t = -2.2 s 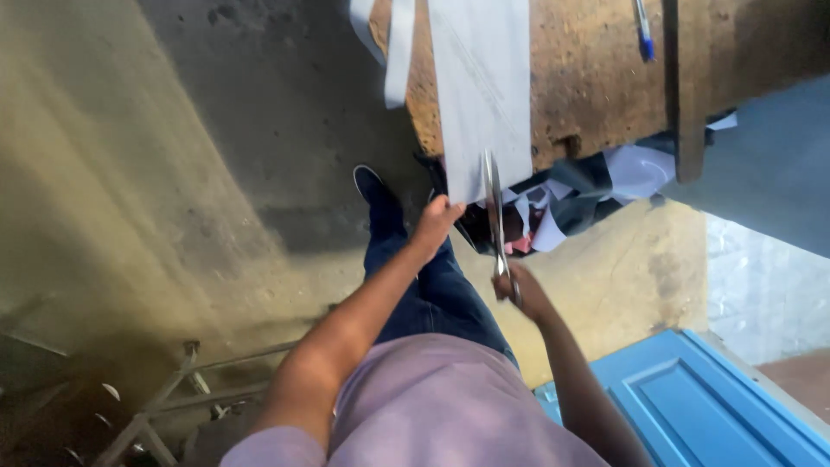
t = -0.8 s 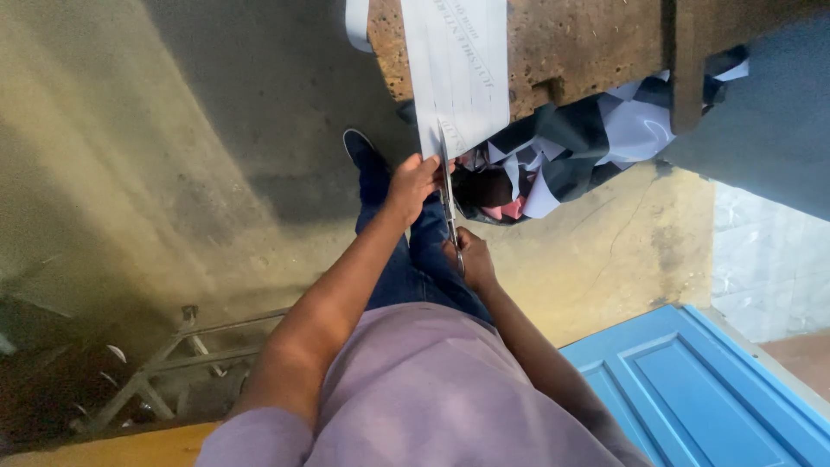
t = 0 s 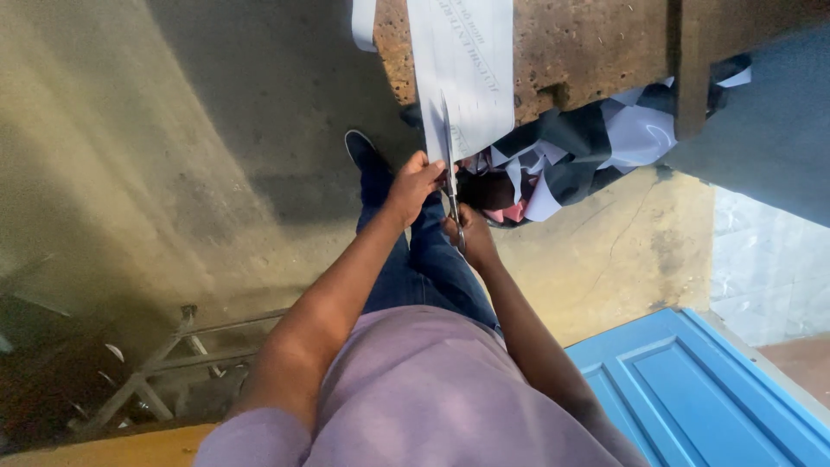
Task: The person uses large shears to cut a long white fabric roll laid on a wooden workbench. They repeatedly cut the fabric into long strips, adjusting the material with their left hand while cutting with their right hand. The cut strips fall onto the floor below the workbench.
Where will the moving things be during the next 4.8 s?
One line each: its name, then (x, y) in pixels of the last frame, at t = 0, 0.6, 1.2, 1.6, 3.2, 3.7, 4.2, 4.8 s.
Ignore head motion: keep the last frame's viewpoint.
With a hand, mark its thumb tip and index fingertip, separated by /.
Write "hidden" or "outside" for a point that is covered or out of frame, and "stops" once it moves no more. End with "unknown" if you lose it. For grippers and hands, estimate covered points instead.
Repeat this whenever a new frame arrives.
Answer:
large metal shears: (453, 184) (448, 166) (444, 141) (441, 118) (435, 41) stops
wide white fabric piece: (463, 75) (463, 74) (464, 67) (466, 58) (463, 16) outside outside outside
narrow white fabric strip: hidden hidden hidden hidden (418, 54) (419, 41) (419, 41) (415, 34)
left hand: (448, 159)/(441, 163) (436, 163)/(432, 167) (431, 167)/(427, 169) (432, 168)/(431, 171) (429, 161)/(417, 134) unknown
right hand: (441, 219)/(448, 224) (435, 204)/(442, 208) (427, 183)/(435, 187) (430, 162)/(439, 170) (423, 94)/(429, 99) (420, 89)/(429, 96) (415, 88)/(426, 98) (422, 93)/(429, 99)

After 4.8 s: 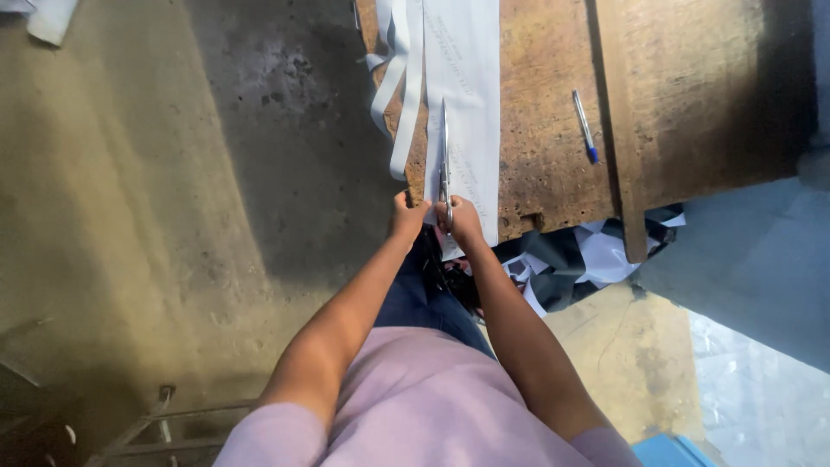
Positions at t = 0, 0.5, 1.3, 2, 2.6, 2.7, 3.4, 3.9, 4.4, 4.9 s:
large metal shears: (446, 171) (446, 146) (447, 121) (445, 91) (444, 77) (445, 72) (445, 47) (444, 32) (444, 26) (443, 12)
wide white fabric piece: (468, 123) (472, 119) (475, 119) (478, 75) stops
narrow white fabric strip: (433, 169) (434, 161) (435, 144) (434, 160) (433, 144) (433, 142) (435, 131) (433, 122) stops
left hand: (432, 200)/(405, 192) (424, 211)/(426, 217) (428, 224)/(428, 226) (439, 224)/(432, 233) (435, 220)/(429, 231) (438, 220)/(429, 232) (439, 226)/(427, 241) stops
right hand: (435, 208)/(439, 213) (434, 182)/(440, 188) (434, 155)/(439, 161) (432, 128)/(438, 135) (435, 111)/(439, 118) (433, 106)/(439, 112) (435, 83)/(440, 89) (433, 66)/(437, 72) (431, 64)/(436, 68) (431, 51)/(438, 58)

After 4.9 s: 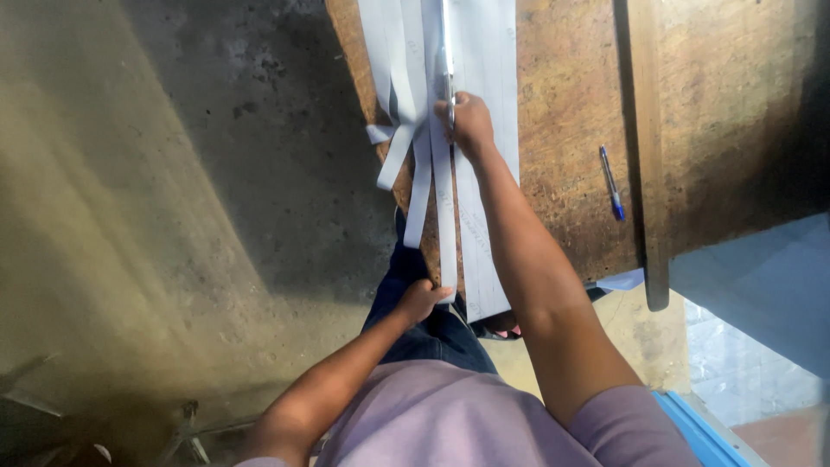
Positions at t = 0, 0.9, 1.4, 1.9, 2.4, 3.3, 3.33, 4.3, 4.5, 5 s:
large metal shears: (449, 65) (520, 381) (500, 371) (493, 355) (488, 346) (490, 331) (491, 331) (488, 307) (485, 293) (484, 278)
wide white fabric piece: (502, 130) (488, 255) (499, 272) (501, 279) (504, 293) (508, 292) (509, 292) (505, 265) (503, 261) (504, 253)
narrow white fabric strip: (444, 182) (429, 190) stops
narrow white fabric strip: hidden hidden hidden hidden hidden hidden hidden (470, 269) (468, 259) (467, 249)
left hand: (452, 292)/(438, 301) (458, 288)/(458, 284) (478, 302)/(470, 301) (483, 304)/(476, 304) (486, 314)/(480, 317) (487, 318)/(482, 321) (487, 317)/(482, 320) (476, 311)/(471, 311) stops
right hand: (437, 111)/(445, 118) (519, 423)/(522, 419) (494, 407)/(496, 401) (483, 389)/(486, 384) (481, 376)/(485, 375) (478, 366)/(485, 368) (478, 365)/(485, 368) (475, 341)/(482, 340) (473, 329)/(480, 329) (472, 313)/(477, 315)

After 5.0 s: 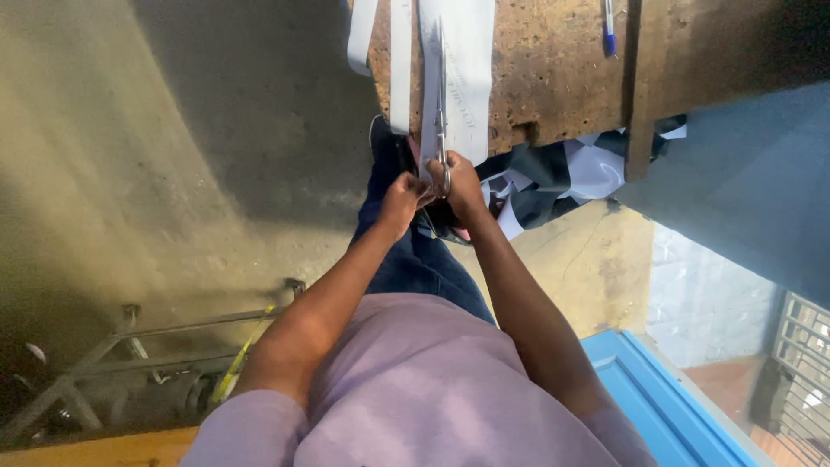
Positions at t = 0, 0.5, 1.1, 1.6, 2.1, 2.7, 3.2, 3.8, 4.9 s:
large metal shears: (442, 122) (441, 107) (441, 76) (442, 44) (445, 5) (440, 9) outside outside outside
wide white fabric piece: (467, 80) (467, 69) (467, 62) (468, 42) (473, 21) (468, 21) outside outside outside
narrow white fabric strip: (429, 104) (426, 93) (426, 84) (425, 66) (424, 72) (422, 61) (421, 63) (420, 55) (420, 17)
left hand: (428, 181)/(424, 184) (430, 183)/(425, 184) (427, 186)/(422, 185) (423, 188)/(418, 187) (419, 187)/(417, 188) (420, 191)/(416, 192) (422, 194)/(417, 196) stops
right hand: (424, 164)/(431, 170) (424, 149)/(433, 158) (425, 122)/(433, 129) (426, 91)/(431, 99) (430, 51)/(435, 58) (426, 59)/(429, 65) (423, 24)/(428, 32) outside outside

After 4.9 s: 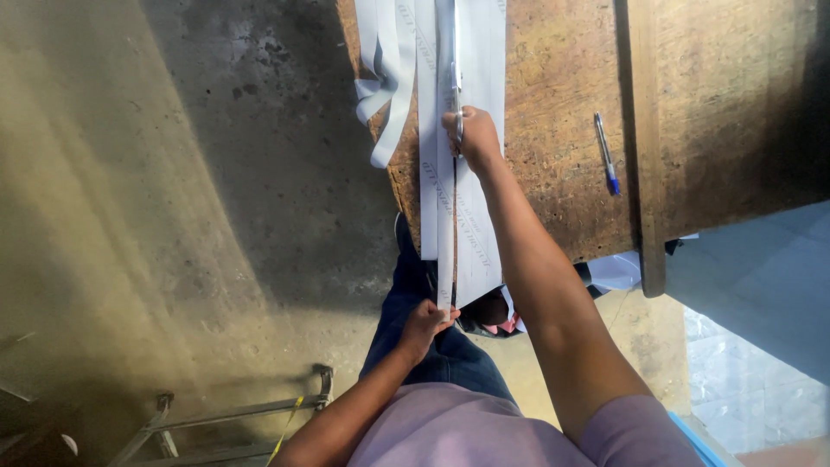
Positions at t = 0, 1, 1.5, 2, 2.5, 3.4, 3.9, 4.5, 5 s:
large metal shears: (456, 78) (457, 32) (455, 30) (483, 237) (503, 373) (481, 343) (480, 341) (476, 339) (476, 319)
wide white fabric piece: (485, 101) (473, 152) (472, 153) (486, 179) (478, 236) (483, 247) stops
narrow white fabric strip: (445, 171) (447, 167) (447, 162) (442, 171) (424, 171) stops
left hand: (445, 310)/(442, 313) (442, 312)/(437, 316) (443, 312)/(437, 316) (459, 305)/(452, 297) (471, 295)/(465, 296) (475, 297)/(465, 300) (476, 299)/(468, 302) (474, 301)/(465, 305) (476, 304)/(466, 309)
right hand: (444, 121)/(452, 128) (449, 80)/(460, 83) (449, 78)/(458, 80) (482, 275)/(484, 279) (506, 424)/(503, 419) (469, 384)/(471, 380) (470, 379)/(472, 375) (465, 374)/(469, 377) (461, 359)/(467, 362)

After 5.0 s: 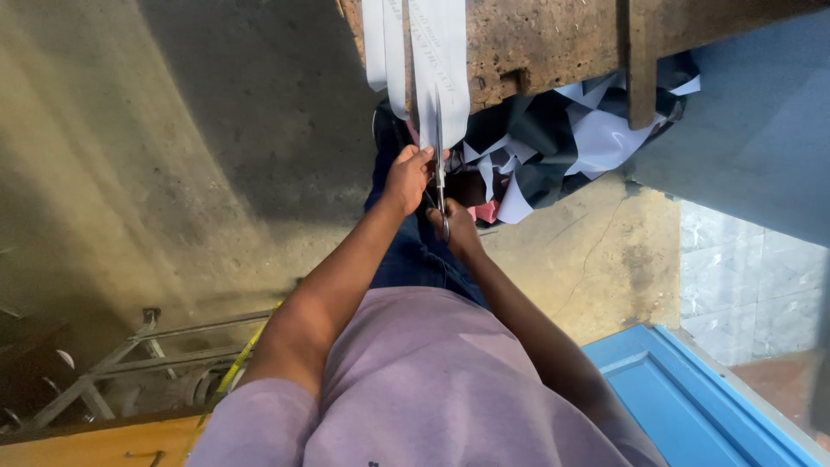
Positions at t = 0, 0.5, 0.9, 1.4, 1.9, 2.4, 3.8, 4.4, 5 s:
large metal shears: (440, 171) (440, 168) (438, 144) (434, 113) (433, 102) (429, 68) outside outside outside
wide white fabric piece: (442, 73) (442, 63) (441, 61) (443, 48) (442, 31) (441, 21) outside outside outside
left hand: (436, 145)/(426, 152) (437, 138)/(427, 147) (430, 145)/(425, 152) (425, 152)/(422, 159) (425, 157)/(421, 161) (425, 158)/(418, 163) (420, 161)/(415, 164) stops
right hand: (423, 213)/(431, 221) (423, 206)/(434, 215) (420, 180)/(428, 188) (417, 155)/(425, 163) (420, 141)/(427, 150) (414, 110)/(424, 122) (415, 44)/(420, 49) (410, 5)/(417, 13) outside

